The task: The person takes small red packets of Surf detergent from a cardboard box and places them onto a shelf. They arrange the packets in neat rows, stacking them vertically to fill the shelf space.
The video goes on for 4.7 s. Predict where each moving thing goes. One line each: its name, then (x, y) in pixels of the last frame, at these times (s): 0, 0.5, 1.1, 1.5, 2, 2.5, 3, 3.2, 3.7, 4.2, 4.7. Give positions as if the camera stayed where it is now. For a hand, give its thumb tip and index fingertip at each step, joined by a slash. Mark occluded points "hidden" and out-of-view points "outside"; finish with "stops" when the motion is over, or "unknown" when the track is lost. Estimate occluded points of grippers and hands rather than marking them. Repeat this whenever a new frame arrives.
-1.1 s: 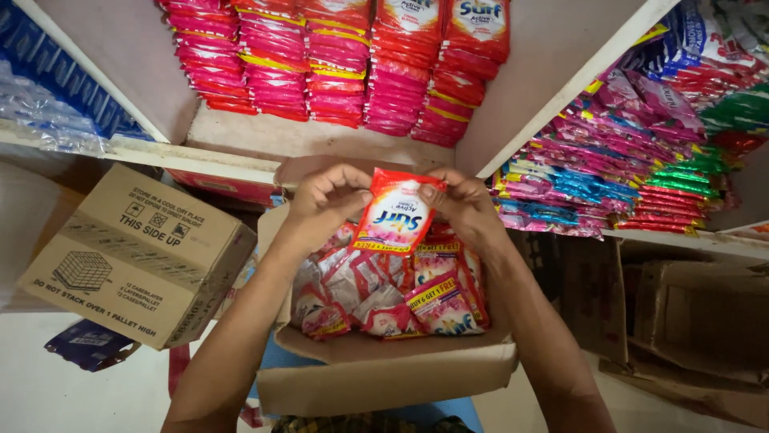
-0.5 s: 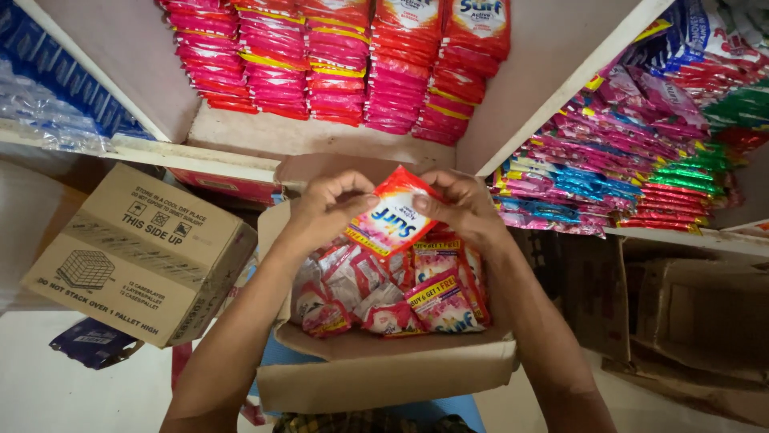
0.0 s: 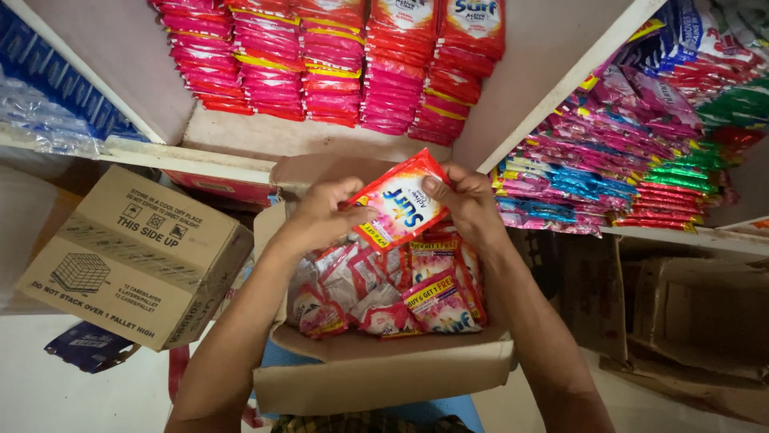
red Surf detergent packet: (399, 201) (393, 207) (388, 205) (382, 207) (380, 209) (379, 209) (380, 212) (381, 213) (388, 184) (370, 181) (362, 185)
left hand: (376, 214)/(375, 201) (367, 196)/(362, 185) (347, 172)/(347, 170) (347, 171)/(348, 169) (347, 171)/(347, 172) (348, 172)/(348, 172) (351, 175)/(352, 177) (352, 176)/(352, 178) (331, 164)/(340, 161) (352, 181)/(360, 166) (346, 173)/(358, 160)
right hand: (427, 181)/(419, 180) (422, 190)/(417, 179) (419, 195)/(417, 183) (422, 192)/(418, 183) (420, 191)/(412, 178) (420, 195)/(412, 179) (416, 197)/(412, 187) (417, 197)/(416, 193) (420, 191)/(415, 185) (415, 190)/(411, 188) (409, 197)/(397, 201)

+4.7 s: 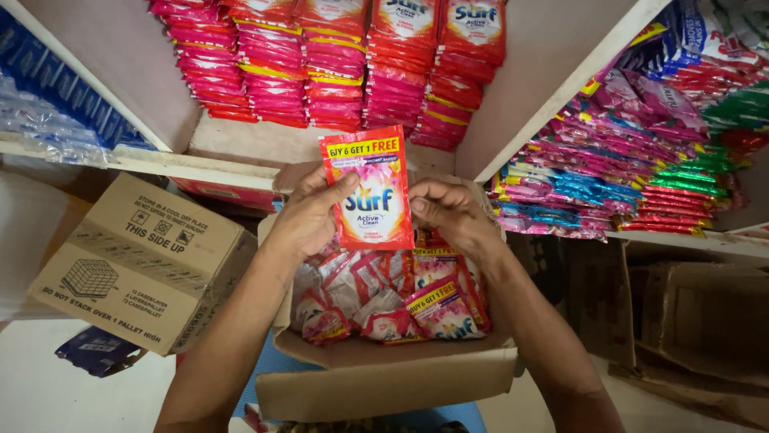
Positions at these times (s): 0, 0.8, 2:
red Surf detergent packet: (368, 189) (367, 189) (338, 150)
left hand: (352, 177)/(363, 164) (352, 174)/(365, 161) (322, 172)/(317, 116)
right hand: (414, 201)/(402, 205) (407, 215)/(399, 206) (403, 214)/(396, 222)

